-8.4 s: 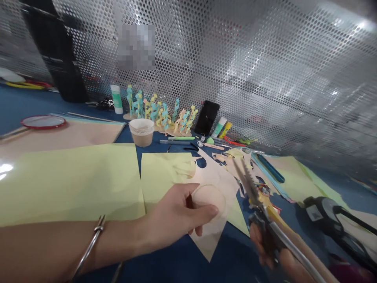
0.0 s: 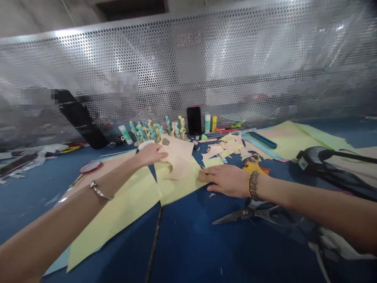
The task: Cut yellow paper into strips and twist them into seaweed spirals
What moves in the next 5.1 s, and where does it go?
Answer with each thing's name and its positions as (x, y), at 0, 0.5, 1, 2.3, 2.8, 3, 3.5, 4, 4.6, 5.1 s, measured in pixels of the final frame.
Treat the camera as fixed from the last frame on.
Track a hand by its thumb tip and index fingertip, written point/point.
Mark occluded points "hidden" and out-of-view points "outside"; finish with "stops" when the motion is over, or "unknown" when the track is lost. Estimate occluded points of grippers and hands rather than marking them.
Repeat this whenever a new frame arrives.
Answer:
metal scissors: (250, 212) (250, 212) (250, 212) (250, 212) (250, 212) (250, 212) (250, 212) (248, 215) (247, 216) (259, 200)
pink paper sheet with cutouts: (178, 157) (178, 155) (179, 156) (175, 122) (180, 138) (177, 136) hidden hidden hidden hidden
small yellow paper sheet: (178, 182) (178, 182) (178, 182) (178, 182) (178, 172) (177, 169) (189, 140) (198, 183) (189, 180) (171, 153)
left hand: (168, 153)/(162, 156) (203, 185)/(205, 180) (165, 145)/(168, 144) (164, 128)/(168, 119) (167, 142)/(176, 128) (163, 140)/(171, 123) (169, 145)/(177, 138) (176, 150)/(188, 151) (177, 171)/(175, 172) (163, 156)/(161, 153)
right hand: (207, 190)/(198, 180) (214, 173)/(209, 166) (233, 208)/(243, 214) (237, 205)/(227, 204) unknown

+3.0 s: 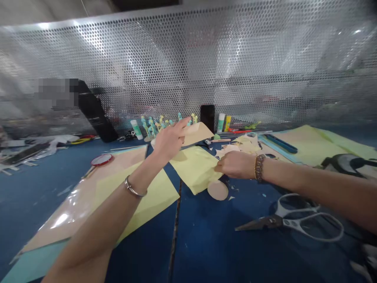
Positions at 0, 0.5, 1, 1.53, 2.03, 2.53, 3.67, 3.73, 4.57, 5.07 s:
metal scissors: (278, 222) (278, 222) (274, 223) (271, 224) (285, 207) (297, 192) stops
pink paper sheet with cutouts: (196, 133) hidden hidden hidden hidden hidden (200, 152) stops
small yellow paper sheet: (196, 167) (214, 138) (238, 184) (210, 180) (189, 150) (226, 149) (236, 188) (235, 190) (232, 189) (233, 186)
left hand: (180, 136)/(190, 119) (186, 142)/(194, 135) (201, 147)/(209, 149) (196, 169)/(193, 171) (182, 152)/(179, 149) (225, 176)/(232, 151) (194, 213)/(195, 204) (211, 238)/(205, 220) (210, 224)/(208, 231) (212, 219)/(214, 224)
right hand: (225, 171)/(221, 173) (241, 134)/(241, 139) (291, 212)/(269, 207) (272, 222)/(251, 199) unknown

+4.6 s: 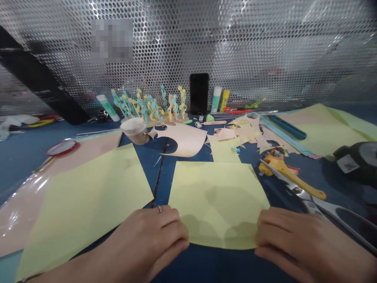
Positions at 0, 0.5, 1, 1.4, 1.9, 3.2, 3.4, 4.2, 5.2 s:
small yellow paper sheet: (217, 203) (218, 199) (217, 194) (214, 195) (214, 196) (205, 189) stops
left hand: (185, 242)/(183, 249) (187, 236)/(191, 240) (185, 221)/(185, 227) (183, 227)/(175, 236) (184, 224)/(172, 234) (190, 273)/(220, 263) outside/(222, 250) outside/(215, 245) (196, 279)/(213, 245)
right hand: (257, 245)/(264, 252) (254, 244)/(252, 254) (254, 230)/(266, 242) (253, 226)/(259, 235) (252, 229)/(261, 239) (231, 219)/(236, 232) (230, 220)/(236, 232) (245, 223)/(252, 234) (247, 220)/(257, 231)

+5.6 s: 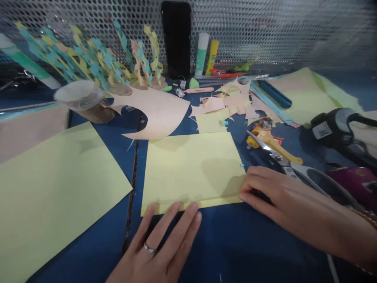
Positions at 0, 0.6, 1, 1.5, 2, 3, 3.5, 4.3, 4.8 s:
metal scissors: (283, 163) (283, 163) (283, 163) (283, 163) (283, 163) (283, 163) (283, 163) (283, 163) (269, 127)
small yellow paper sheet: (191, 171) (195, 171) (194, 171) (194, 172) (193, 171) (200, 175) (201, 177) (136, 117) hidden
left hand: (189, 255)/(201, 220) (190, 256)/(204, 224) (190, 261)/(203, 226) (188, 259)/(202, 224) (187, 255)/(205, 226) outside/(204, 227) (110, 235)/(125, 201) unknown
right hand: (243, 193)/(248, 202) (245, 228)/(227, 214) (223, 249)/(209, 213) (221, 252)/(208, 215) (220, 254)/(213, 212) (244, 260)/(227, 222) (247, 263)/(226, 222) (303, 184)/(295, 190) unknown

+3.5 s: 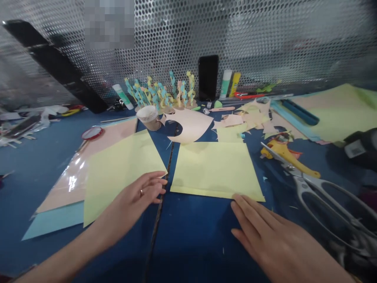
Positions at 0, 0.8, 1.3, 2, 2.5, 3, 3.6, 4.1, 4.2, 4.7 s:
metal scissors: (295, 171) (295, 171) (274, 138) (245, 92) (244, 85) (304, 13) (230, 96) (232, 106) (227, 118) (274, 42)
small yellow paper sheet: (215, 169) (182, 125) (152, 85) (183, 121) (189, 105) (189, 106) (178, 106) (181, 103) (182, 105) (188, 107)
right hand: (241, 229)/(231, 207) (291, 179)/(290, 187) unknown

